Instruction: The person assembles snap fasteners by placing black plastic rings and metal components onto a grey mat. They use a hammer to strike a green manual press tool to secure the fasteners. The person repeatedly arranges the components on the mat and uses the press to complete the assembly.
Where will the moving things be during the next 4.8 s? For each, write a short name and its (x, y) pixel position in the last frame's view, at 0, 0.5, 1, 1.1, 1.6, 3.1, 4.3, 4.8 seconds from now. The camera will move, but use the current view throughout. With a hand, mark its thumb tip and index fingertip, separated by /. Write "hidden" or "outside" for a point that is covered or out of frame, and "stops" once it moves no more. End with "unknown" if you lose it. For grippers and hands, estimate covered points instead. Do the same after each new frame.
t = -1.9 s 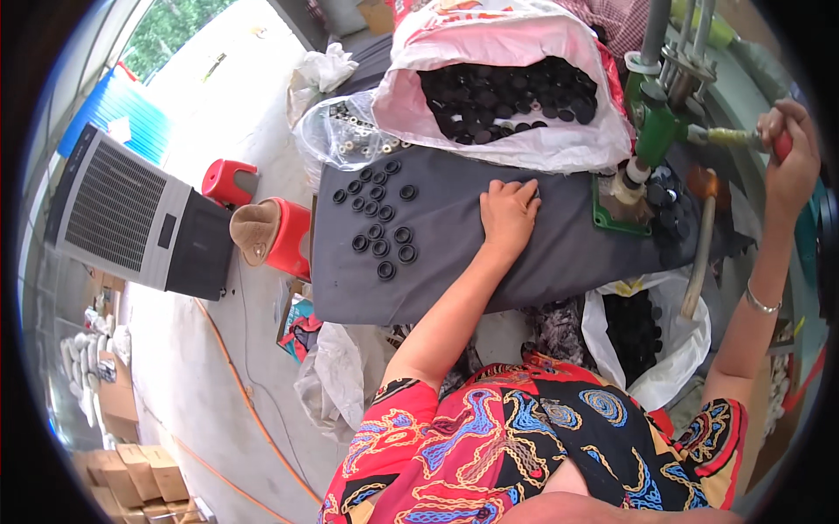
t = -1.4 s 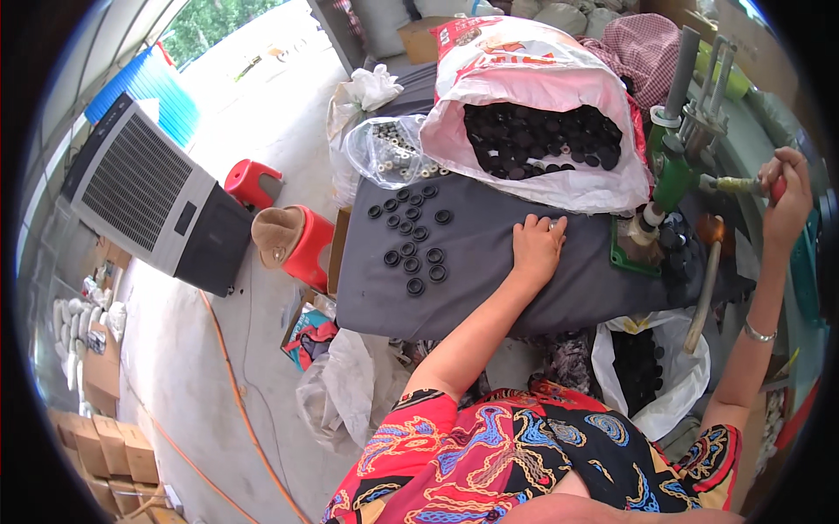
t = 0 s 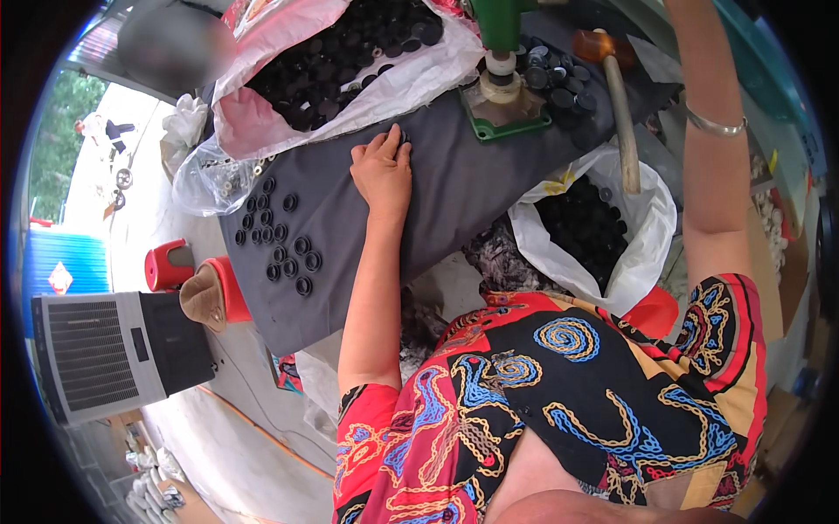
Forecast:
press lever with red knob: hidden hidden outside outside (604, 46) outside stops
black cap with white insert: (402, 138) (405, 136) (482, 90) (487, 84) (488, 86) hidden hidden hidden
pile of assembled black caps: (558, 81) (558, 81) (558, 81) (558, 81) (558, 81) (549, 100) hidden hidden
left hand: (405, 145)/(397, 128) (409, 148)/(402, 129) (491, 106)/(460, 66) (497, 99)/(467, 59) (500, 91)/(466, 55) (563, 142)/(546, 96) (507, 123)/(495, 92) (543, 152)/(551, 120)

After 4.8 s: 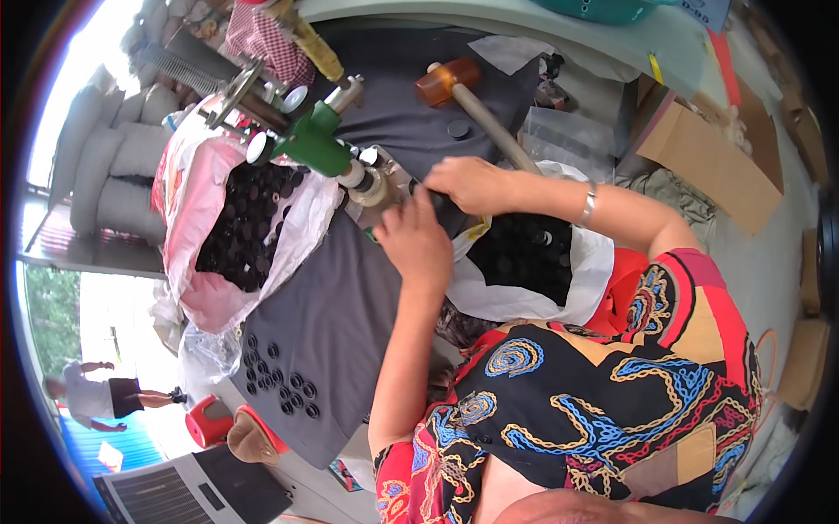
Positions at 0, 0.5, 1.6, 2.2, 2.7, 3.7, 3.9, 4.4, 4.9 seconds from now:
orange mallet with wooden handle: (481, 115) (481, 115) (481, 115) (481, 115) (475, 121) (482, 87) stops
white sack of black caps: (527, 249) (527, 249) (527, 249) (527, 249) (527, 249) (522, 244) (532, 253) (534, 242) (531, 229)
left hand: (432, 221)/(421, 190) (417, 256)/(422, 239) (339, 200)/(342, 174) (346, 192)/(344, 182) (478, 257)/(465, 232) (443, 257)/(439, 255) (458, 268)/(455, 268) (455, 269)/(450, 262) (448, 262)/(446, 256)
right hand: (448, 194)/(431, 191) (351, 168)/(336, 167) (452, 138)/(443, 127) (499, 209)/(487, 198) (494, 155)/(492, 110) (467, 198)/(466, 204) (469, 195)/(470, 205) (524, 280)/(497, 270) (522, 259)/(511, 233)

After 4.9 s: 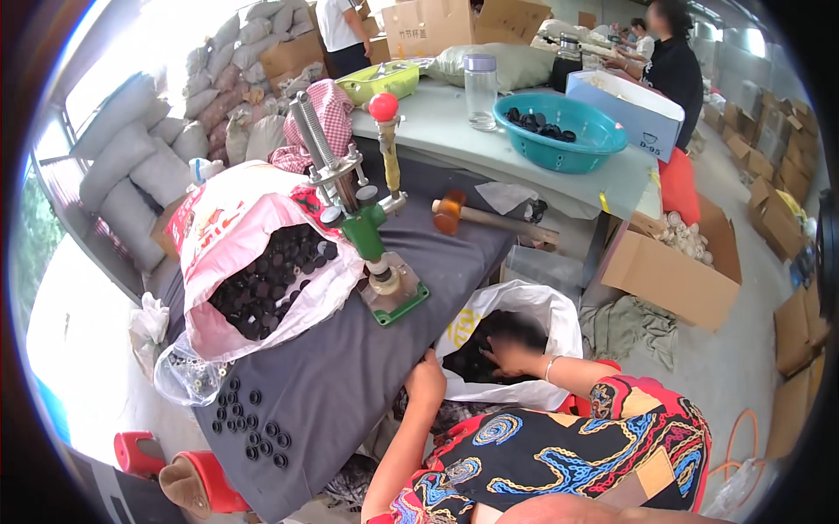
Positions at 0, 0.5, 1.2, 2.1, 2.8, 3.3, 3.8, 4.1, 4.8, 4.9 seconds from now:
white sack of black caps: (505, 345) (502, 352) (483, 364) (469, 366) stops
handful of black discs: hidden hidden hidden hidden hidden hidden hidden (286, 280) (266, 292) (268, 311)
left hand: (431, 362)/(430, 357) (431, 373)/(422, 373) (412, 368)/(405, 362) (286, 446)/(253, 435) (297, 425)/(277, 413) (253, 322)/(245, 307) (272, 271)/(261, 265) (268, 268)/(265, 264) (259, 283)/(254, 277) (270, 308)/(264, 300)
right hand: (494, 375)/(486, 353) (548, 332)/(573, 305) (541, 328)/(542, 324) (358, 378)/(358, 374) (319, 236)/(331, 227) (288, 245)/(298, 238) (275, 258)/(288, 244) (267, 257)/(275, 253) (258, 270)/(254, 271) (269, 295)/(264, 294)

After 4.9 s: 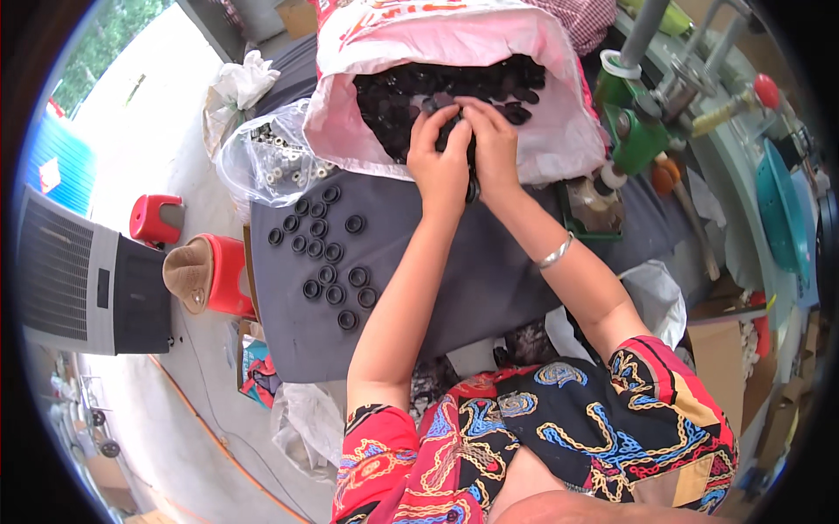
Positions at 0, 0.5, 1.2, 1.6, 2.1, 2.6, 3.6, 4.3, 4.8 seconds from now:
handful of black discs: (455, 127) (437, 187) (461, 227) (451, 214) (454, 227) (460, 227) (451, 309) stops
left hand: (460, 125)/(455, 111) (444, 209)/(440, 199) (413, 256)/(415, 238) (437, 258)/(441, 234) (402, 278)/(409, 260) (373, 276)/(374, 258) (431, 277)/(428, 257) (376, 234)/(371, 232) (359, 227)/(354, 216)
right hand: (469, 110)/(457, 104) (453, 195)/(450, 191) (512, 221)/(507, 205) (473, 230)/(469, 207) (505, 233)/(501, 217) (436, 265)/(434, 252) (394, 216)/(394, 210) (395, 217)/(393, 207) (395, 242)/(401, 239)

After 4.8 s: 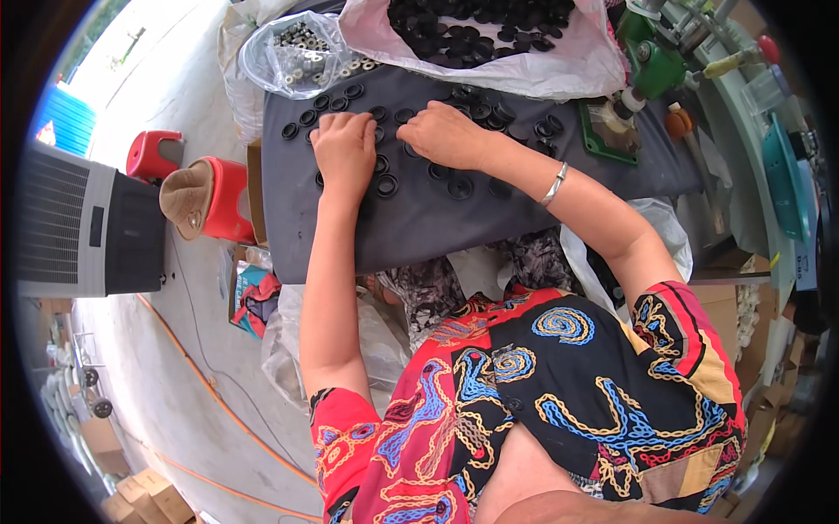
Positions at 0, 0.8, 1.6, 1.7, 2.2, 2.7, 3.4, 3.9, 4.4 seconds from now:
left hand: (373, 126)/(369, 116) (457, 202)/(448, 162) (440, 182)/(440, 154) (434, 188)/(435, 160) (430, 187)/(419, 160) stops
right hand: (408, 144)/(414, 142) (461, 129)/(455, 116) (472, 163)/(461, 146) (476, 170)/(473, 154) (469, 146)/(478, 135) (433, 87)/(433, 85) (469, 114)/(459, 98) (476, 102)/(473, 93) (446, 93)/(444, 88)

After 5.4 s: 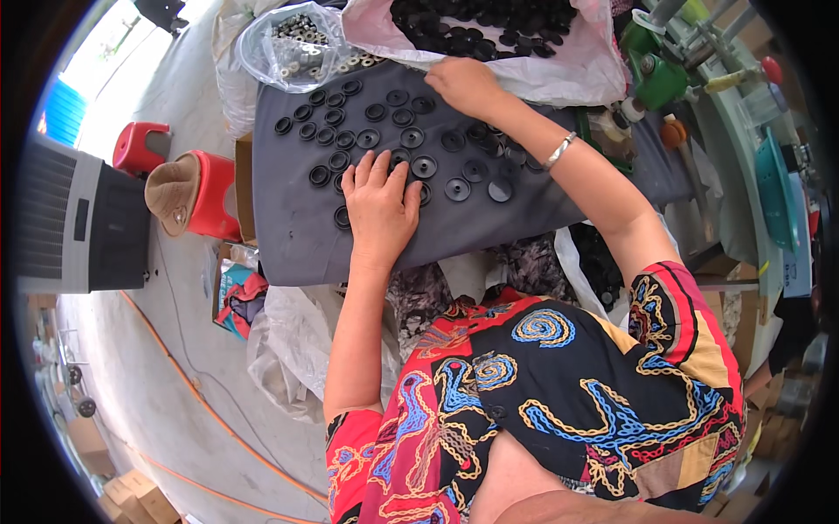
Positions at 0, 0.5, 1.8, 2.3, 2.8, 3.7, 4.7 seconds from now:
pink and white sack of black discs: (484, 34) (486, 9) (487, 23) stops
left hand: (412, 183)/(403, 163) (414, 183)/(403, 164) (465, 157)/(464, 130) (451, 144)/(445, 126) (473, 146)/(472, 132) (468, 173)/(475, 157) (476, 176)/(483, 157)
right hand: (431, 79)/(436, 79) (474, 47)/(459, 30) (490, 114)/(484, 97) (486, 112)/(483, 102) (497, 102)/(485, 89) (493, 178)/(486, 162) (481, 136)/(487, 124)

